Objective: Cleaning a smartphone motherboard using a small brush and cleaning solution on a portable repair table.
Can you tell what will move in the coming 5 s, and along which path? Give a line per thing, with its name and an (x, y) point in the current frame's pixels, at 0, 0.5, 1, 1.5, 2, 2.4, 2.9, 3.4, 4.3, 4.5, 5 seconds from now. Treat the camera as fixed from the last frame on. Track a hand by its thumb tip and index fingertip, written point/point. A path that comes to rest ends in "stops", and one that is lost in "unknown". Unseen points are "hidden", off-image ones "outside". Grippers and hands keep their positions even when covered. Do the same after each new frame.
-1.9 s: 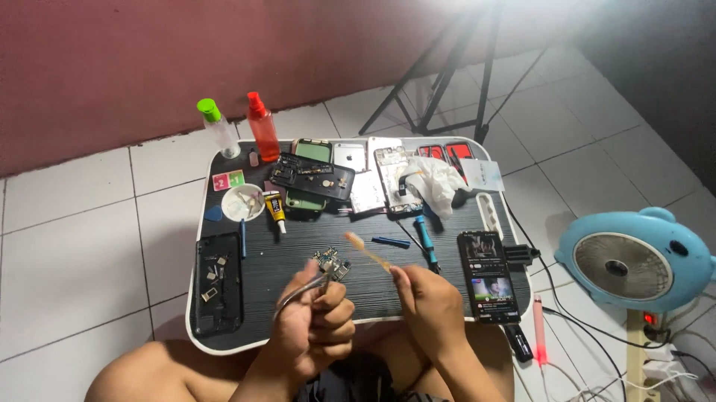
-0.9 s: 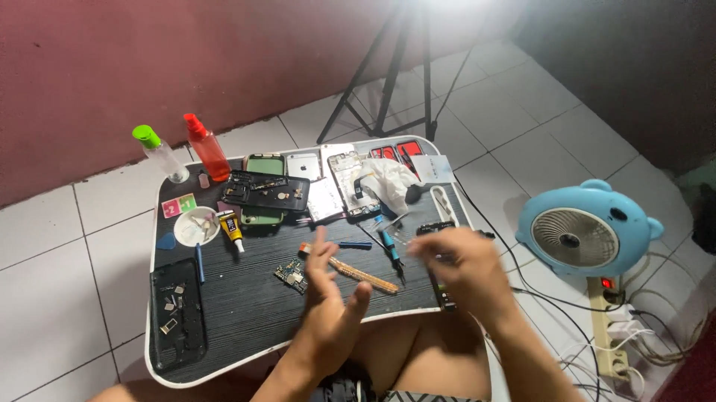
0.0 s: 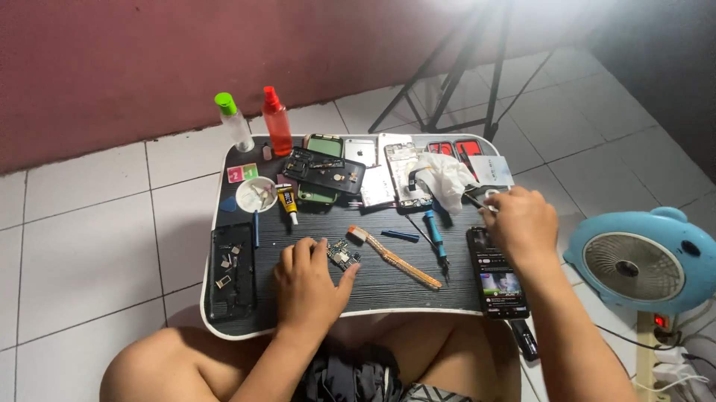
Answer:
orange toothbrush: (394, 258) (388, 253) (354, 290) (365, 283) (349, 287) (359, 281) (396, 255) (389, 262) (404, 261) stops
red spray bottle: (277, 123) (277, 123) (277, 123) (277, 123) (277, 123) (277, 123) (277, 123) (277, 123) (277, 123) (280, 115) (326, 129)
left hand: (356, 266)/(324, 245) (344, 257)/(335, 241) (323, 237)/(356, 224) (321, 247)/(356, 233) (314, 243)/(352, 228) (312, 241)/(356, 226) (342, 248)/(347, 239) (351, 244)/(332, 229) (284, 103)/(264, 100) (288, 124)/(261, 110) (337, 144)/(327, 98)
right hand: (484, 210)/(488, 203) (397, 265)/(407, 270) (371, 315)/(363, 296) (379, 304)/(375, 287) (369, 310)/(362, 293) (371, 298)/(366, 285) (407, 273)/(408, 262) (397, 273)/(400, 259) (385, 283)/(388, 274) (382, 283)/(388, 273) (404, 275)/(415, 256)

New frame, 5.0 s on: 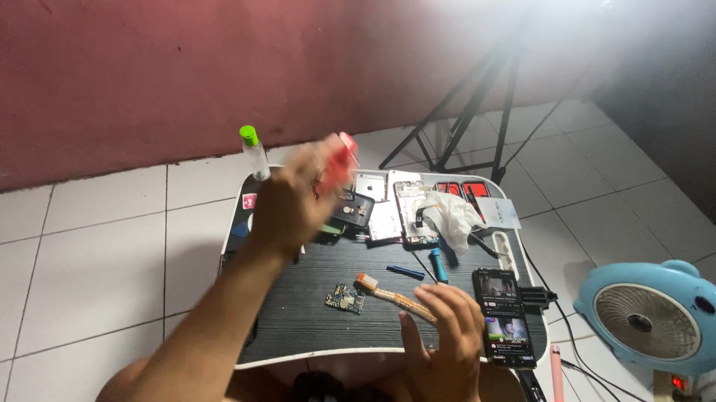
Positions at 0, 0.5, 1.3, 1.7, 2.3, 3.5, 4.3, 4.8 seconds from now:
smartphone motherboard: (346, 299) (346, 299) (344, 295) (359, 281) (355, 285) (354, 291) (356, 289) (370, 274)
red spray bottle: (338, 165) (388, 296) (422, 330) (399, 332) (364, 333) (371, 319) (369, 320) (382, 311)
left hand: (347, 180)/(340, 138) (351, 293)/(325, 278) (350, 287)/(362, 281) (348, 262)/(369, 263) (324, 262)/(364, 267) (325, 264)/(365, 265) (322, 259)/(364, 262) (331, 251)/(378, 260)
right hand: (405, 313)/(417, 294) (376, 316)/(380, 268) (417, 334)/(421, 295) (395, 343)/(395, 289) (358, 354)/(359, 297) (369, 344)/(372, 284) (360, 334)/(365, 286) (362, 339)/(379, 278)

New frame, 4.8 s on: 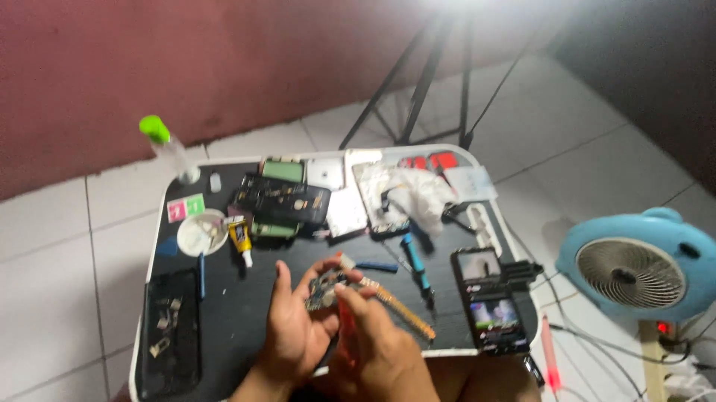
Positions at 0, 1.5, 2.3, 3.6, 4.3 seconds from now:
smartphone motherboard: (326, 288) (327, 297) (329, 296) (309, 311) (322, 313)
orange toothbrush: (392, 301) (392, 301) (392, 301) (373, 293) (368, 295)
red spray bottle: (347, 329) (290, 185) (219, 148) stops
left hand: (277, 264)/(338, 265) (283, 272)/(334, 272) (282, 273)/(333, 269) (309, 298)/(318, 289) (327, 297)/(323, 294)
right hand: (328, 366)/(338, 291) (274, 196)/(282, 126) (214, 159)/(208, 124) (386, 314)/(392, 317) (388, 316)/(393, 323)

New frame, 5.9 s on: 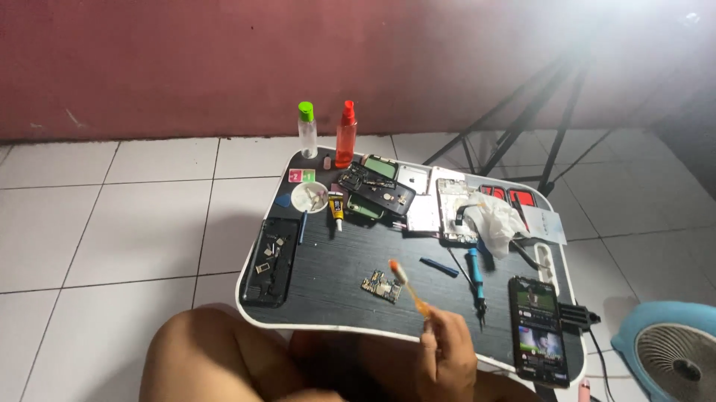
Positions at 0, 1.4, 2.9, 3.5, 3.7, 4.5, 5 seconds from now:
smartphone motherboard: (383, 287) (383, 287) (383, 287) (383, 287) (383, 287) (381, 289) (412, 277)
orange toothbrush: (417, 299) (408, 295) (405, 291) (426, 281) (429, 281) (392, 281) (444, 267)
clear bottle with green cap: (308, 131) (383, 257) (392, 261) (302, 143) (309, 132) (315, 139) (315, 139)
right hand: (433, 331)/(424, 310) (418, 317)/(409, 302) (416, 315)/(405, 303) (432, 305)/(427, 291) (433, 303)/(429, 289) (384, 308)/(408, 310) (414, 292)/(428, 272)

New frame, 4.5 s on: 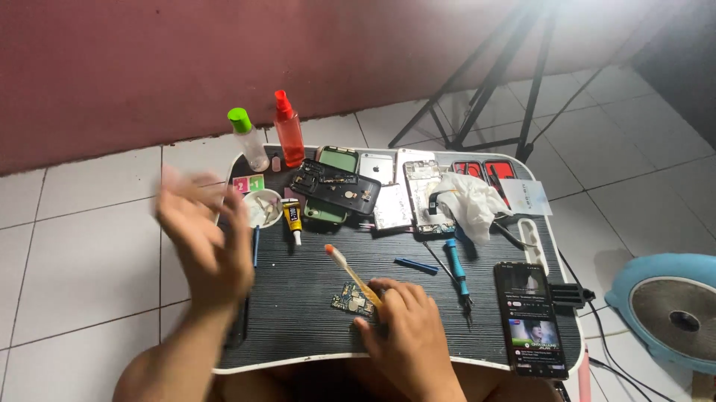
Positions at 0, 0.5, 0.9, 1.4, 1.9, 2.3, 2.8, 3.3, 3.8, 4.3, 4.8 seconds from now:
smartphone motherboard: (354, 300) (387, 285) (381, 269) (382, 274) (382, 278) (380, 278) (382, 278) (382, 285) (378, 283) stops
orange toothbrush: (366, 289) (419, 270) (430, 290) (402, 296) (393, 301) (398, 302) (405, 300) (407, 307) (410, 295) stops
left hand: (246, 208)/(183, 173) (324, 253)/(364, 247) (363, 250)/(378, 254) (340, 244)/(395, 243) (332, 251)/(395, 246) (329, 249)/(393, 245) (322, 249)/(388, 243) (320, 258)/(388, 250) (325, 254)/(389, 248) (328, 255)/(391, 254) (323, 249)/(393, 253)
right hand: (359, 323)/(386, 322) (389, 303)/(401, 280) (430, 324)/(441, 299) (422, 340)/(408, 303) (414, 344)/(398, 306) (410, 352)/(404, 313) (422, 347)/(408, 310) (420, 353)/(410, 314) (425, 342)/(420, 301) stops

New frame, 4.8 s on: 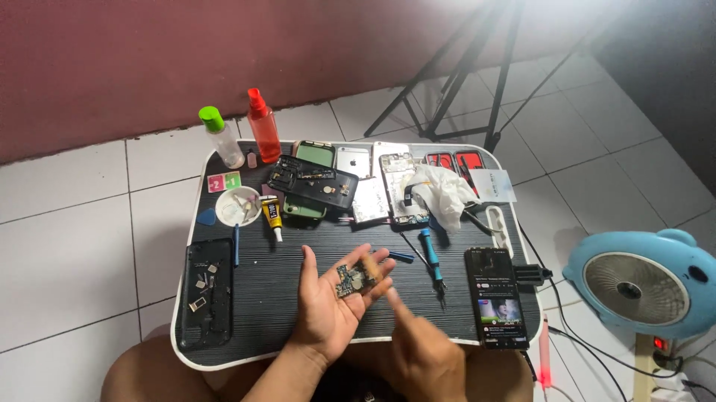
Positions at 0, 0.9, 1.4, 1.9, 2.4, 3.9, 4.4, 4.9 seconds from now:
smartphone motherboard: (355, 277) (356, 276) (353, 274) (362, 278) (370, 281) (363, 287) (363, 279) (357, 274)
orange toothbrush: (386, 287) (382, 296) (384, 293) (399, 295) (376, 304) (400, 292) (394, 288) (388, 294)
left hand: (303, 247)/(370, 246) (304, 241)/(370, 246) (301, 240)/(365, 243) (307, 238)/(378, 245) (320, 239)/(385, 248) (314, 242)/(383, 251) (313, 240)/(381, 248) (303, 239)/(374, 244)
right hand: (402, 328)/(393, 293) (391, 348)/(385, 299) (385, 358)/(384, 300) (406, 341)/(403, 305) (393, 337)/(387, 305) (405, 330)/(400, 298) (395, 333)/(390, 298) (394, 348)/(388, 306)

